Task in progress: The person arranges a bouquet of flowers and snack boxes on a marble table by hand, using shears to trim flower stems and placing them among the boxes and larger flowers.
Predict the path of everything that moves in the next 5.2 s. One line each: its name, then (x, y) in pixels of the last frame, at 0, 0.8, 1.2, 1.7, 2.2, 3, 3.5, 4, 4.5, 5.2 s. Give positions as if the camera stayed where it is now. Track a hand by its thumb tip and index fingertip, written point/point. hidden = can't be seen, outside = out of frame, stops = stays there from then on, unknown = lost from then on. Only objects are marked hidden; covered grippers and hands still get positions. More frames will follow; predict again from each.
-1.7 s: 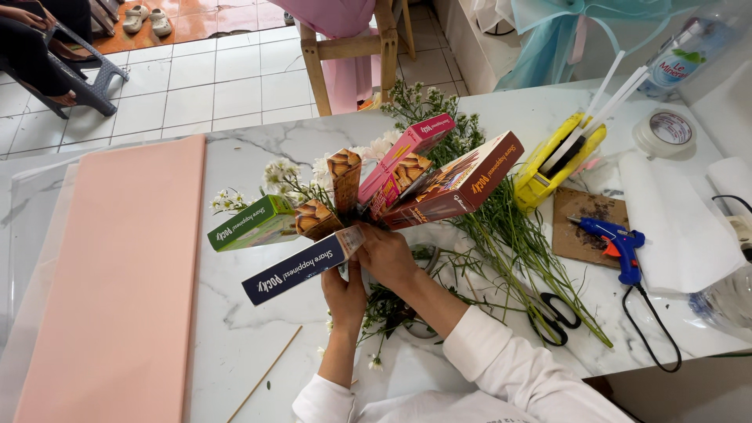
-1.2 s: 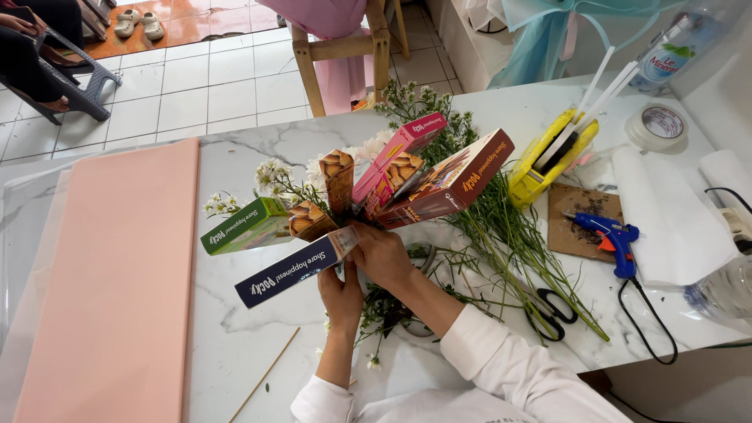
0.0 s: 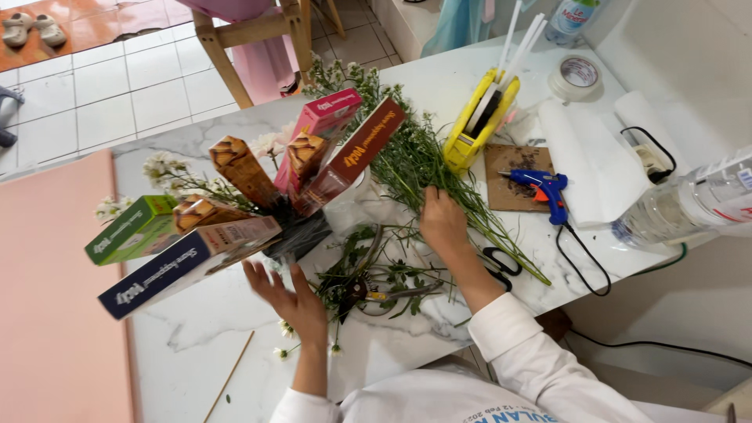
bunch of long white aster stems: (421, 170) (438, 149) (442, 142) (450, 155) (447, 157) (435, 166) (429, 160) (421, 185) stops
small white aster sprig: hidden hidden hidden hidden hidden hidden (385, 213) (386, 257) (364, 283) (202, 329)
left hand: (296, 267)/(245, 265) (424, 216)/(422, 197) (441, 207)/(439, 208) (427, 209)/(429, 205) (413, 200)/(423, 186) (404, 208)/(420, 212) (413, 246)/(422, 258) (414, 288)/(407, 308) (377, 337)/(387, 334) (317, 310)/(319, 306)
right hand: (424, 206)/(428, 195) (467, 215)/(462, 207) (468, 221)/(462, 215) (470, 224)/(460, 220) (466, 227)/(454, 227) (448, 218)/(437, 214) (452, 192)/(446, 195) (413, 261)/(416, 256) (384, 304)/(369, 285) (399, 296)/(387, 267)

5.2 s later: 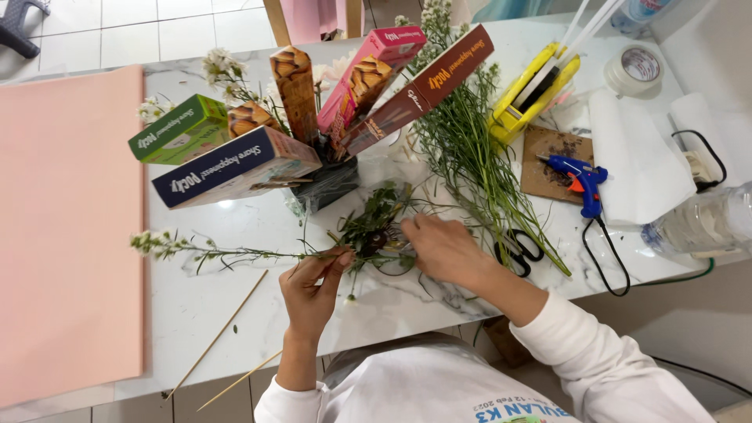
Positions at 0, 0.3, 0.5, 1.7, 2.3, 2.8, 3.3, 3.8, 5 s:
pruning shears with yellow trim: (390, 244) (419, 199) (417, 213) (423, 241) (420, 223) (417, 213) (406, 196) stops
small white aster sprig: (229, 253) (250, 218) (259, 215) (221, 262) (235, 235) (229, 221) (273, 252) (318, 213) (288, 95)
left hand: (342, 255)/(346, 251) (341, 254)/(349, 257) (355, 254)/(358, 257) (332, 230)/(335, 231) (337, 207)/(337, 217) (337, 208)/(338, 214) (364, 223)/(367, 224) (375, 206)/(378, 201) (314, 224)/(312, 207)
right hand: (419, 260)/(411, 230) (443, 198)/(438, 185) (440, 222)/(428, 207) (427, 268)/(407, 249) (421, 234)/(415, 233) (406, 223)/(422, 202) (389, 227)/(388, 195) (375, 214)/(373, 210) (319, 149)/(321, 145)

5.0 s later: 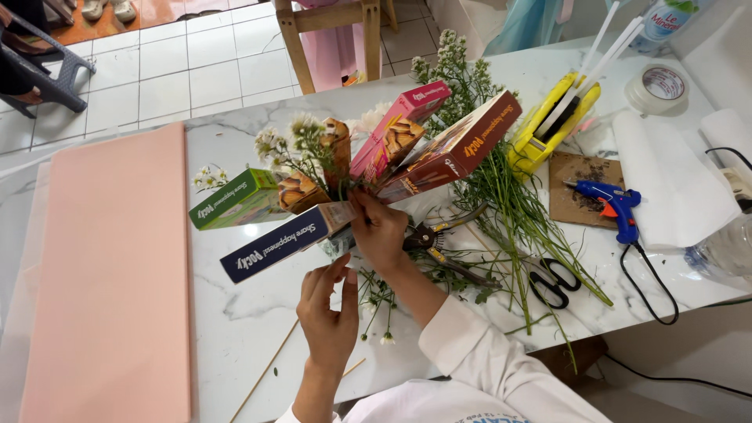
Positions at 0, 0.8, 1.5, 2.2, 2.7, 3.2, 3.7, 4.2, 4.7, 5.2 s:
small white aster sprig: (320, 153) (341, 140) (356, 105) (349, 89) (352, 96) (352, 107) (339, 104) (355, 146) (377, 171) (363, 165)
left hand: (351, 275)/(348, 258) (411, 213)/(339, 164) (400, 192)/(354, 134) (400, 198)/(354, 134) (403, 202)/(355, 134) (403, 201)/(353, 135) (401, 203)/(351, 137) (418, 229)/(352, 158) (418, 254)/(360, 192) (409, 244)/(350, 191)
right hand: (351, 200)/(352, 195) (403, 206)/(338, 169) (395, 212)/(352, 184) (420, 232)/(399, 214) (423, 236)/(411, 221) (413, 239)/(410, 227) (412, 240)/(413, 229) (410, 246)/(413, 235) (369, 225)/(368, 213) (357, 226)/(354, 214)

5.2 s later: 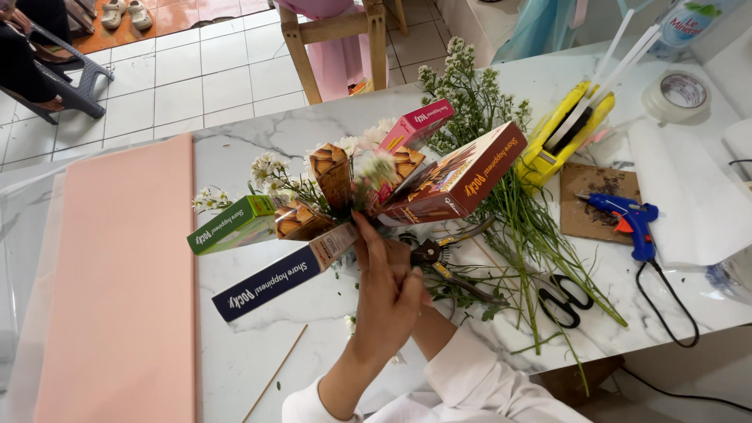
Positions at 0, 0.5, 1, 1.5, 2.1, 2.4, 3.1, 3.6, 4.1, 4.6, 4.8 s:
small white aster sprig: (370, 182) (381, 205) (394, 197) (370, 157) (352, 112) (387, 147) (367, 157) (371, 198) (379, 161) (373, 140) (373, 120)
left hand: (415, 272)/(355, 216) (400, 281)/(359, 225) (396, 271)/(371, 235) (398, 246)/(374, 218) (396, 245)/(376, 224) (391, 244)/(364, 218) (389, 251)/(357, 206) (389, 241)/(379, 216) (366, 252)/(358, 231) (370, 253)/(362, 226) (372, 254)/(364, 225)
right hand: (364, 243)/(360, 231) (394, 248)/(391, 241) (398, 296)/(382, 268) (378, 265)/(351, 219) (376, 268)/(354, 231) (380, 274)/(362, 246) (388, 270)/(372, 246) (375, 252)/(354, 215) (368, 243)/(348, 203) (366, 248)/(350, 199) (375, 257)/(353, 212)

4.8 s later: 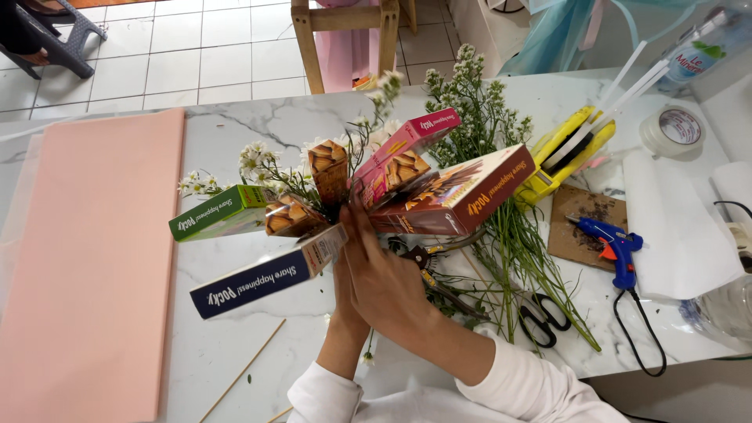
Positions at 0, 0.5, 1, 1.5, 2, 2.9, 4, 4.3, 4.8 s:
bunch of long white aster stems: (502, 226) (502, 226) (502, 226) (502, 226) (502, 226) (486, 220) (544, 196) (493, 205) (533, 217)
small white aster sprig: (374, 118) (358, 140) (372, 159) (370, 177) (363, 184) stops
left hand: (358, 254)/(352, 223) (356, 255)/(353, 218) (362, 259)/(348, 215) (379, 269)/(351, 228) (422, 292)/(430, 262) (452, 269)/(453, 257) (516, 252)/(512, 232) (495, 253)/(494, 247) (469, 259)/(468, 247)
right hand: (361, 259)/(343, 211) (369, 298)/(347, 262) (375, 305)/(367, 289) (391, 307)/(382, 291) (477, 272)/(478, 268) (523, 243)/(520, 238) (562, 252)/(546, 253) (549, 258)/(537, 275) (533, 266)/(532, 270)

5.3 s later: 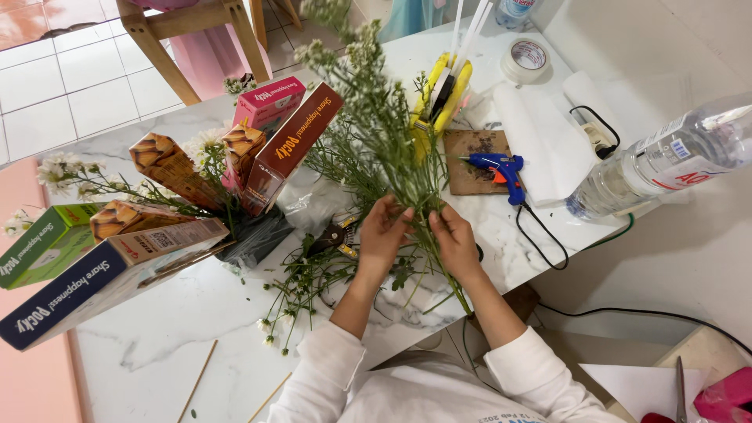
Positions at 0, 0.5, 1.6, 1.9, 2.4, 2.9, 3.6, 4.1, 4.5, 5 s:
pruning shears with yellow trim: (343, 240) (343, 240) (343, 240) (343, 240) (343, 240) (343, 240) (347, 248) (336, 255) (340, 263) (344, 249)
bunch of long white aster stems: (394, 153) (379, 177) (386, 163) (386, 161) (383, 175) (377, 182) stops
small white aster sprig: hidden hidden hidden hidden (326, 201) (281, 329) (194, 335) (202, 345) (189, 344) (193, 333)
left hand: (409, 210)/(393, 198) (387, 213)/(366, 197) (400, 204)/(399, 204) (406, 217)/(410, 216) (390, 245)/(386, 248) (373, 282)/(375, 281) (284, 289)/(292, 283) (264, 288)/(279, 282) (266, 280)/(281, 273) (279, 271)/(296, 269)
right hand: (439, 219)/(428, 213) (437, 210)/(425, 203) (417, 233)/(419, 236) (415, 226)/(415, 231) (423, 212)/(424, 199) (383, 284)/(371, 281) (362, 276)/(350, 221) (361, 269)/(335, 230) (351, 265)/(343, 258) (351, 254)/(356, 257)

